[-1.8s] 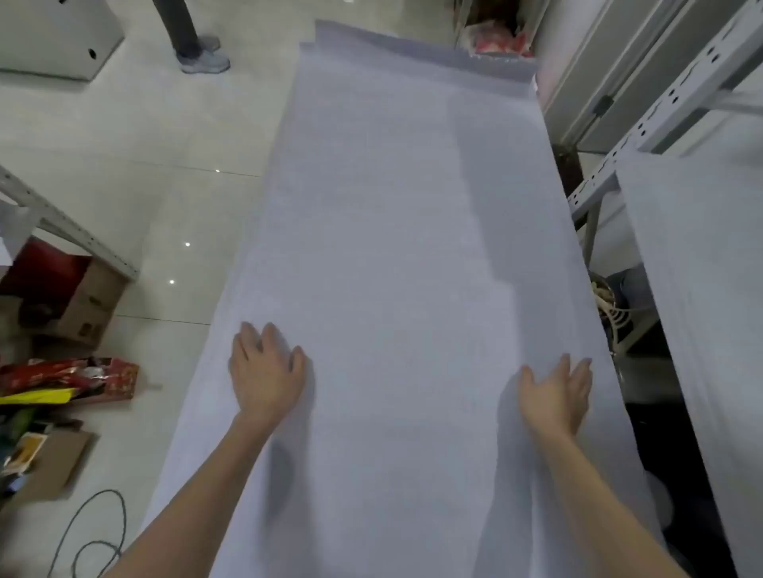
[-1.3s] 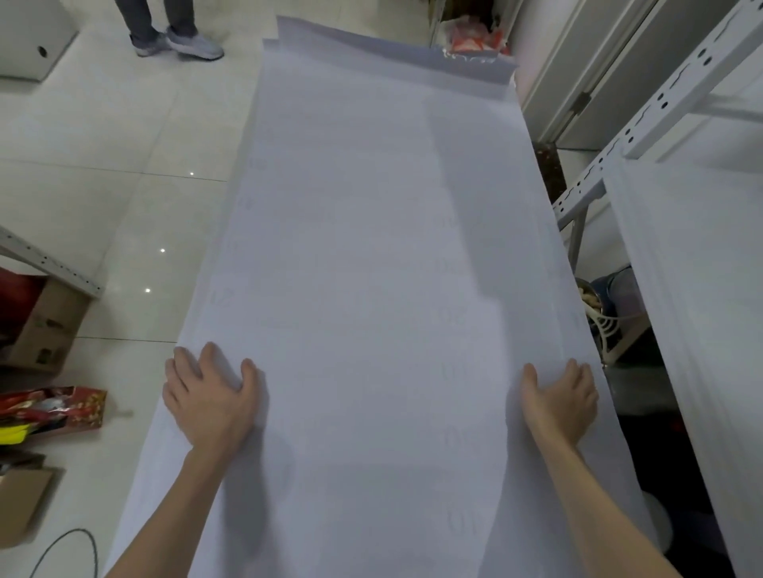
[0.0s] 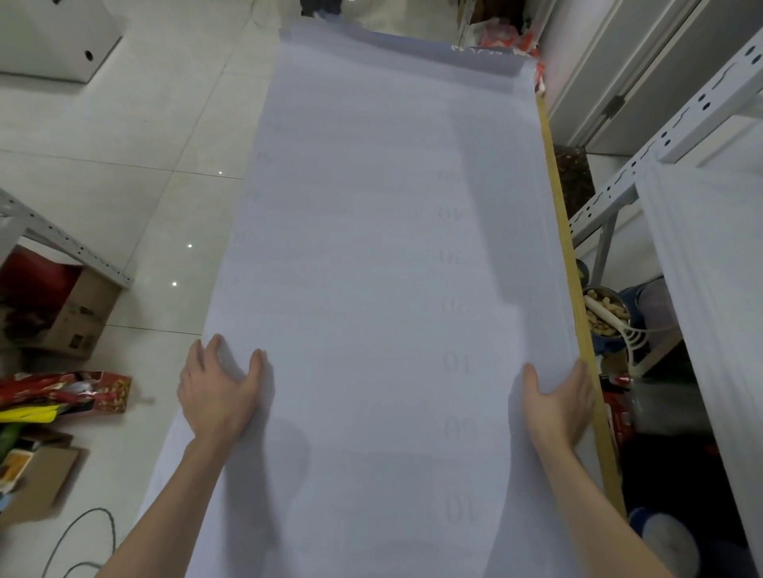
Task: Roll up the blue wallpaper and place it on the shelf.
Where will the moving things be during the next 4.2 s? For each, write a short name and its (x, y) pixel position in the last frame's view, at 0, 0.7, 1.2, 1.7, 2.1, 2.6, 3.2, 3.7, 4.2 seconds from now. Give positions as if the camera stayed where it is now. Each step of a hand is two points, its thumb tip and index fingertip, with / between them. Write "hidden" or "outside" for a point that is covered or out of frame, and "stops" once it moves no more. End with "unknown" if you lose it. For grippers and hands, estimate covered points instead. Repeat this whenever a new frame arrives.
blue patterned wallpaper sheet: (391, 292) (399, 284) (402, 268) (402, 250) (402, 240) (416, 237) (420, 237) (415, 251) (408, 279)
left hand: (259, 354)/(218, 341) (249, 335)/(211, 323) (254, 291)/(238, 296) (267, 255)/(245, 263) (274, 236)/(262, 246) (290, 235)/(276, 235) (296, 233)/(271, 226) (283, 259)/(252, 264) (264, 323)/(237, 329)
right hand: (529, 363)/(582, 363) (558, 352)/(591, 360) (554, 317)/(570, 318) (546, 285)/(568, 288) (547, 261)/(565, 268) (561, 258)/(577, 267) (572, 264)/(578, 265) (571, 282)/(576, 286) (574, 348)/(593, 351)

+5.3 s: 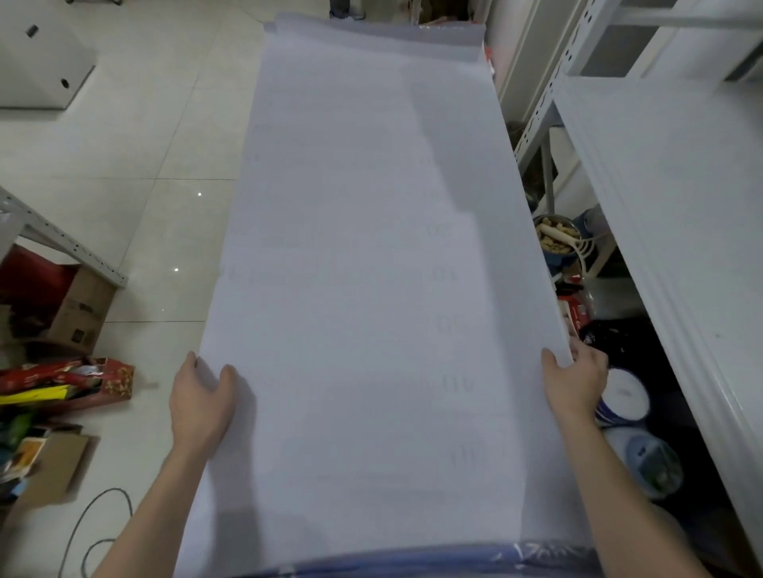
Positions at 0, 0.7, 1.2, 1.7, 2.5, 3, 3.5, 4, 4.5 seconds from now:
blue patterned wallpaper sheet: (381, 280) (387, 293) (391, 298) (388, 309) (394, 320) (388, 327) (402, 510) (398, 474) (399, 445)
left hand: (230, 366)/(197, 361) (207, 460)/(177, 455) (194, 517)/(170, 517) (165, 557)/(168, 562) (199, 548)/(169, 535) (347, 549)/(342, 538) (342, 521)/(339, 495) (341, 471)/(339, 453) (339, 442)/(342, 428)
right hand: (546, 353)/(570, 343) (564, 429)/(589, 421) (581, 477)/(609, 483) (593, 515)/(633, 528) (565, 536)/(569, 519) (483, 531)/(479, 547) (456, 513)/(456, 493) (455, 454)/(460, 451) (461, 435)/(469, 426)

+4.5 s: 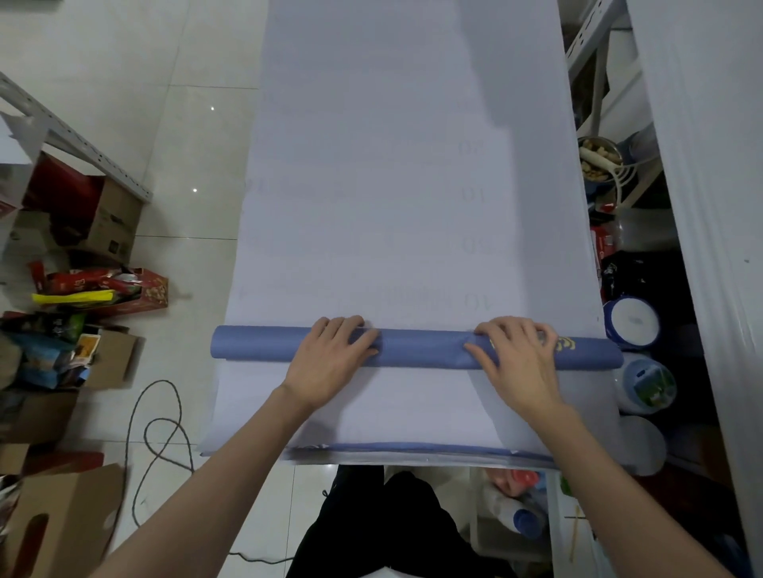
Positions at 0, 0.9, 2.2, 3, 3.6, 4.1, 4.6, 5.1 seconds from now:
blue patterned wallpaper sheet: (417, 348) (417, 316) (408, 322) (410, 326) (417, 325) (421, 328) (422, 333) (425, 335)
left hand: (363, 342)/(366, 330) (369, 308)/(357, 296) (365, 317)/(351, 304) (362, 320)/(350, 309) (362, 333)/(356, 307) (371, 338)/(358, 305) (377, 342)/(361, 312) (380, 340)/(368, 311)
right hand: (475, 342)/(483, 337) (474, 315)/(487, 301) (476, 322)/(489, 310) (483, 326)/(494, 314) (478, 340)/(496, 316) (485, 340)/(507, 315) (477, 341)/(505, 316) (490, 335)/(504, 322)

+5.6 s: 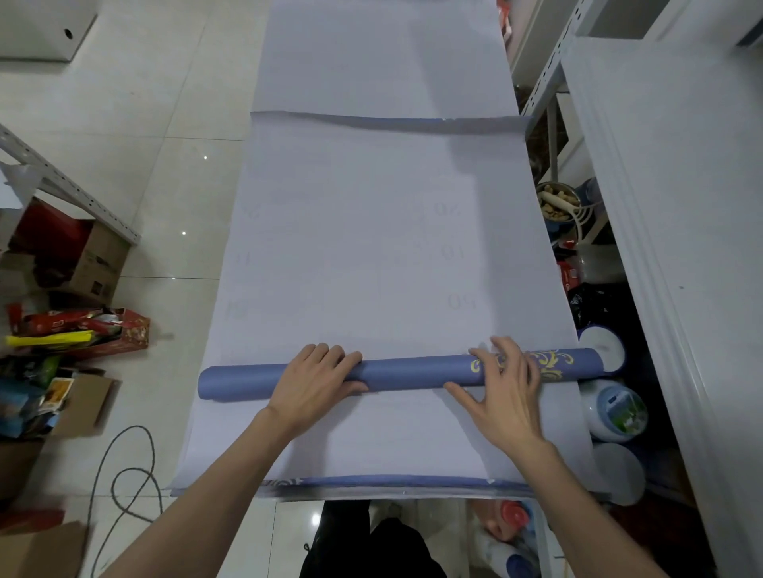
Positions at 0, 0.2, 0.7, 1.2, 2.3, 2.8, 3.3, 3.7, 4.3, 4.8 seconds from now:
blue patterned wallpaper sheet: (402, 373) (402, 373) (399, 357) (397, 362) (402, 364) (400, 361) (401, 368) (400, 369) (399, 360) (401, 348)
left hand: (365, 378)/(351, 359) (361, 375)/(352, 353) (362, 364)/(344, 339) (359, 366)/(341, 340) (357, 369)/(339, 343) (360, 369)/(336, 337) (353, 363)/(337, 343) (354, 363)/(334, 347) (353, 368)/(334, 339) (327, 366)/(336, 335)
right hand: (454, 378)/(477, 357) (454, 372)/(481, 357) (447, 362)/(465, 349) (449, 358)/(465, 347) (453, 369)/(468, 353) (448, 374)/(467, 350) (453, 365)/(469, 348) (453, 369)/(473, 355) (452, 373)/(477, 350) (477, 372)/(477, 338)

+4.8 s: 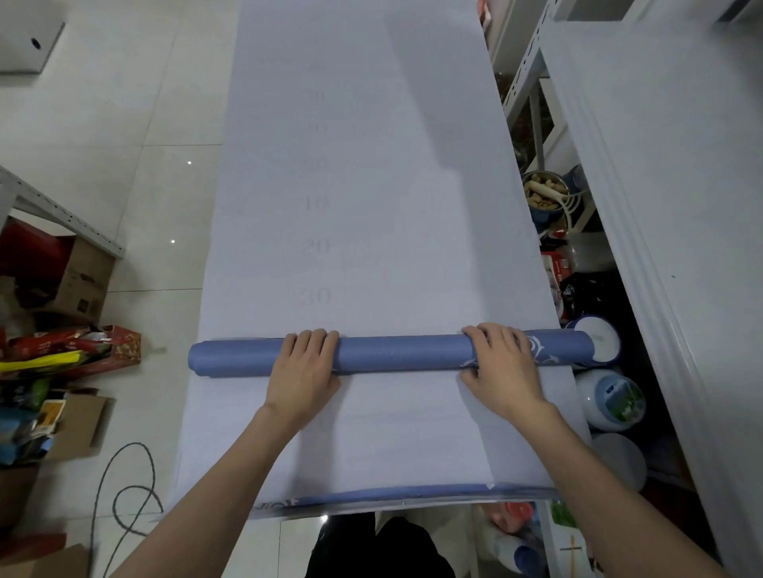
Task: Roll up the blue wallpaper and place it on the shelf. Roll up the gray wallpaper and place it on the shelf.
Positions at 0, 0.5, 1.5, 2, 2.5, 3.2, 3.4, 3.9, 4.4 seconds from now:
blue patterned wallpaper sheet: (393, 353) (375, 291) outside outside outside hidden hidden hidden hidden
blue-gray patterned wallpaper sheet: (372, 232) (372, 232) (372, 232) (372, 232) (372, 232) (372, 232) (376, 266) (403, 476) (402, 462)
left hand: (318, 377)/(326, 344) (287, 297)/(296, 266) outside outside outside (401, 428)/(399, 415) (362, 473)/(361, 468) (355, 475)/(349, 444) (349, 460)/(350, 443)
right hand: (471, 372)/(470, 338) (486, 327)/(489, 298) outside outside outside (505, 458)/(499, 447) (452, 489)/(451, 478) (456, 445)/(451, 451) (453, 465)/(443, 436)

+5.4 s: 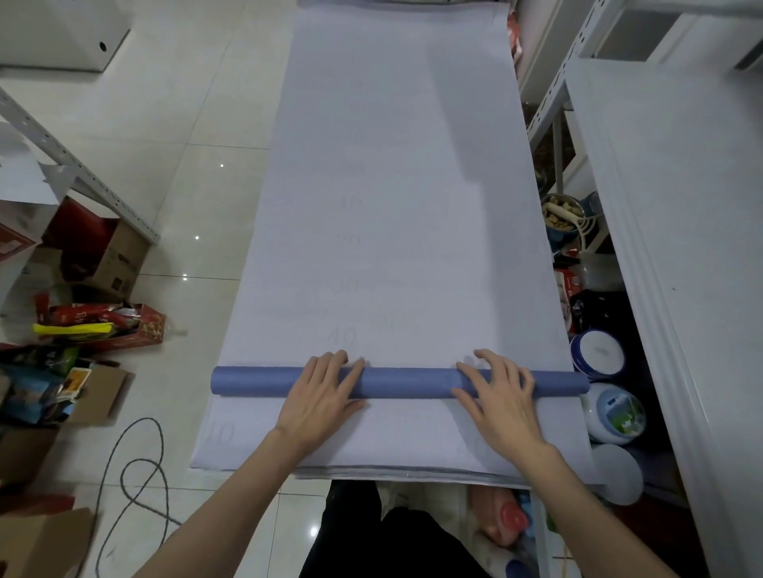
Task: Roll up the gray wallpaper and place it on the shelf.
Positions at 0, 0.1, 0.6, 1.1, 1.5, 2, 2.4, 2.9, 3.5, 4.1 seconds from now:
blue-gray patterned wallpaper sheet: (403, 383) (402, 379) (404, 352) (403, 330) (402, 325) stops
left hand: (359, 393)/(355, 360) (358, 384)/(356, 353) (364, 354)/(356, 331) (363, 332)/(357, 310) (366, 330)/(356, 306) (362, 321)/(353, 304) (361, 322)/(351, 307) (360, 326)/(351, 315) (361, 331)/(349, 312) (358, 335)/(345, 313)
right hand: (460, 389)/(465, 369) (457, 391)/(466, 365) (458, 356)/(472, 335) (463, 333)/(469, 317) (458, 336)/(466, 312) (463, 328)/(471, 314) (466, 329)/(474, 315) (463, 329)/(471, 322) (457, 337)/(470, 323) (458, 337)/(469, 322)

